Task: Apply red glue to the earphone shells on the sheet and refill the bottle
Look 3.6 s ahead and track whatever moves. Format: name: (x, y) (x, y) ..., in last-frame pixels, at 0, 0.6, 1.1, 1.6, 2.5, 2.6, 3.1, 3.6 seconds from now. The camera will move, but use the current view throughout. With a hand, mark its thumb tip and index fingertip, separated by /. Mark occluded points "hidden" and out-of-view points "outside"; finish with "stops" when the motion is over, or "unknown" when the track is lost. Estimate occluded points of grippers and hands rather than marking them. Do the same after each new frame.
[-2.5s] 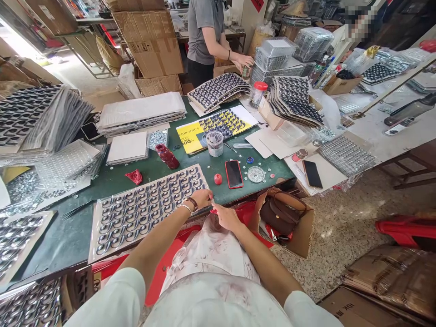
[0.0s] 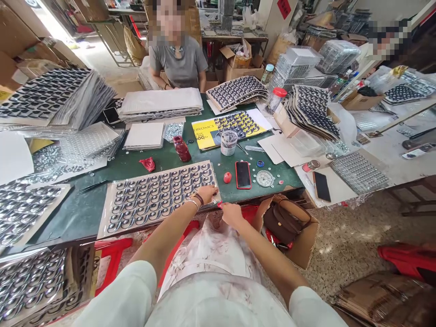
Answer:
red wiping cloth: hidden (233, 206) (219, 200) (215, 194) (211, 197) (211, 197) (223, 197) (215, 207)
left hand: (216, 198)/(216, 193) (199, 204)/(198, 201) (211, 207)/(209, 203) (210, 206)/(209, 199) (209, 199)/(207, 197) (209, 199)/(207, 197) (211, 203)/(209, 199) (211, 203)/(209, 199)

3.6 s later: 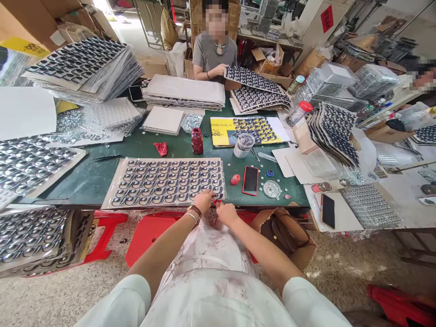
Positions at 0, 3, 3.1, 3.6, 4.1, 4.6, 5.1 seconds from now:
large bottle of red glue: (197, 141) (217, 138) (213, 153) (233, 162) (230, 161) (237, 156) (247, 157)
small red squeeze bottle: (235, 179) (139, 236) (148, 226) (181, 202) (203, 190) (216, 195) (224, 197)
red wiping cloth: (218, 204) (236, 184) stops
left hand: (215, 200)/(214, 196) (147, 238)/(141, 231) (153, 233)/(147, 226) (185, 214)/(181, 199) (206, 208)/(205, 185) (222, 222)/(221, 192) (231, 228)/(230, 196)
right hand: (215, 212)/(217, 207) (208, 143)/(213, 131) (209, 154)/(211, 142) (225, 177)/(231, 159) (230, 175)/(226, 150) (242, 165)/(236, 139) (254, 169)/(251, 141)

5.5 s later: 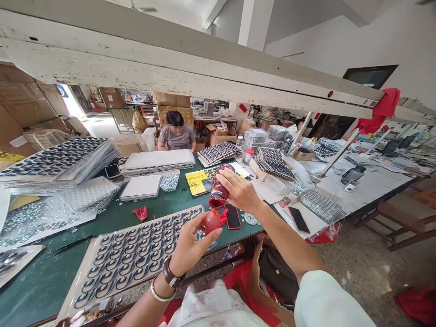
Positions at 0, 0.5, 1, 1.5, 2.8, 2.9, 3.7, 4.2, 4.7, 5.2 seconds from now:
large bottle of red glue: (221, 188) (223, 184) (226, 182) (230, 180) (233, 181) (233, 181) (233, 182) (235, 180) stops
small red squeeze bottle: (213, 222) (214, 218) (217, 215) (220, 215) (223, 216) (223, 216) (224, 216) stops
left hand: (220, 231)/(214, 213) (221, 226)/(216, 209) (223, 223)/(219, 207) (226, 224)/(221, 207) (230, 225)/(224, 208) (230, 225)/(224, 208) (231, 225)/(226, 208) (233, 224)/(228, 209) stops
right hand: (226, 191)/(216, 176) (228, 188)/(219, 174) (231, 183)/(222, 171) (234, 183)/(225, 171) (235, 183)/(228, 172) (236, 183)/(228, 171) (236, 182)/(229, 171) (238, 182)/(231, 171) stops

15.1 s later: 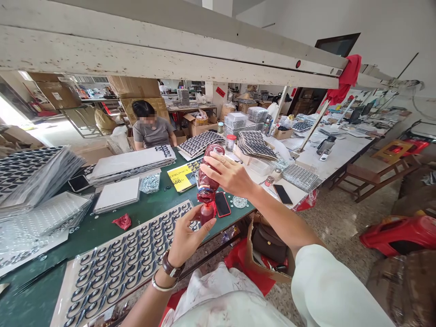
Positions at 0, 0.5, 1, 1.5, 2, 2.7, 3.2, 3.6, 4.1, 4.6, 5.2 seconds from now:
large bottle of red glue: (209, 174) (209, 175) (209, 180) (210, 183) (209, 184) (214, 188) (220, 198) (227, 203) (214, 215) (196, 217) (195, 226)
small red squeeze bottle: (206, 213) (205, 212) (205, 212) (205, 214) (201, 214) (197, 210) (189, 195) stops
blue bottle cap: hidden hidden hidden hidden hidden hidden (232, 188) (232, 188) (232, 188) (233, 185) (209, 207)
left hand: (214, 221)/(207, 206) (213, 220)/(206, 204) (213, 219)/(206, 203) (212, 219)/(205, 205) (210, 219)/(205, 206) (201, 211)/(201, 205) (194, 191)/(192, 190) (193, 192)/(190, 191) (213, 224)/(208, 207) (204, 220)/(195, 216) (200, 232)/(193, 218)
right hand: (212, 176)/(202, 168) (213, 175)/(202, 168) (215, 183)/(205, 171) (215, 185)/(204, 172) (214, 186)/(204, 174) (216, 191)/(210, 177) (216, 204)/(221, 191) (223, 208)/(226, 195) (210, 220)/(214, 203) (231, 186)/(234, 182) (210, 215)/(203, 204)

